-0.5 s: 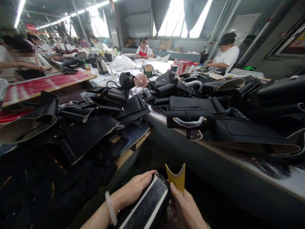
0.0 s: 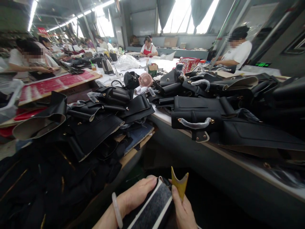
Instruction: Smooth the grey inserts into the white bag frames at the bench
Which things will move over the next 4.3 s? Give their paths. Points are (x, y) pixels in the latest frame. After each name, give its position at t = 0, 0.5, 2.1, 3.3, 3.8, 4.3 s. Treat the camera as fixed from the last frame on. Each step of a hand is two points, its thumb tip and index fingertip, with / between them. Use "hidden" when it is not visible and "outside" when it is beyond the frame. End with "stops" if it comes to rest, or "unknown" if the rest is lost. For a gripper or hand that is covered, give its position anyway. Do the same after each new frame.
yellow notched scraper tool: (180, 185) (186, 173) (157, 168) (165, 169) (167, 173) (169, 177)
black bag with white-edged grey base: (152, 208) (152, 209) (155, 208) (156, 197) (155, 203) (154, 209)
left hand: (158, 176)/(165, 186) (157, 176)/(163, 178) (158, 177)/(163, 188) (155, 177)/(156, 170) unknown
right hand: (173, 186)/(167, 181) (179, 177)/(178, 188) (152, 170)/(156, 176) (149, 163)/(159, 163) (149, 166)/(160, 166) (152, 167)/(164, 170)

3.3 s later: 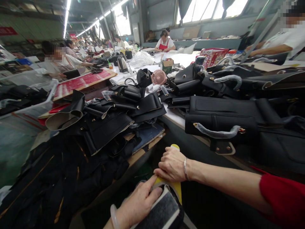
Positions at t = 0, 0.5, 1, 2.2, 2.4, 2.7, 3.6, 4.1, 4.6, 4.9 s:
yellow notched scraper tool: (173, 181) (174, 186) (177, 192) (178, 185) (176, 173) (177, 172) (151, 199) outside outside outside
black bag with white-edged grey base: (160, 212) (158, 219) (156, 226) outside (149, 228) (149, 228) outside outside outside outside
right hand: (155, 171)/(166, 171) (155, 174)/(167, 175) (158, 175)/(172, 181) (170, 169)/(177, 183) (170, 171)/(175, 175) (170, 171)/(174, 175) (137, 194)/(150, 190) outside outside outside

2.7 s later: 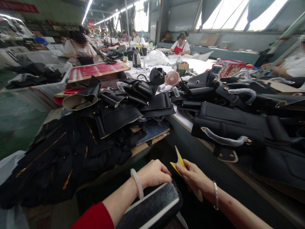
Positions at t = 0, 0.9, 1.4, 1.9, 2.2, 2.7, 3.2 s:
yellow notched scraper tool: (180, 167) (153, 184) (109, 213) (107, 215) (109, 213) (114, 215) (120, 217)
black bag with white-edged grey base: (150, 207) (130, 224) outside outside outside outside outside
left hand: (169, 181)/(171, 183) outside/(107, 215) outside/(97, 215) outside/(93, 219) outside/(99, 223) outside outside/(104, 221)
right hand: (174, 164)/(176, 169) (142, 178)/(152, 178) (88, 217)/(105, 202) outside/(98, 212) outside/(99, 213) outside/(105, 212) (101, 224)/(115, 210)

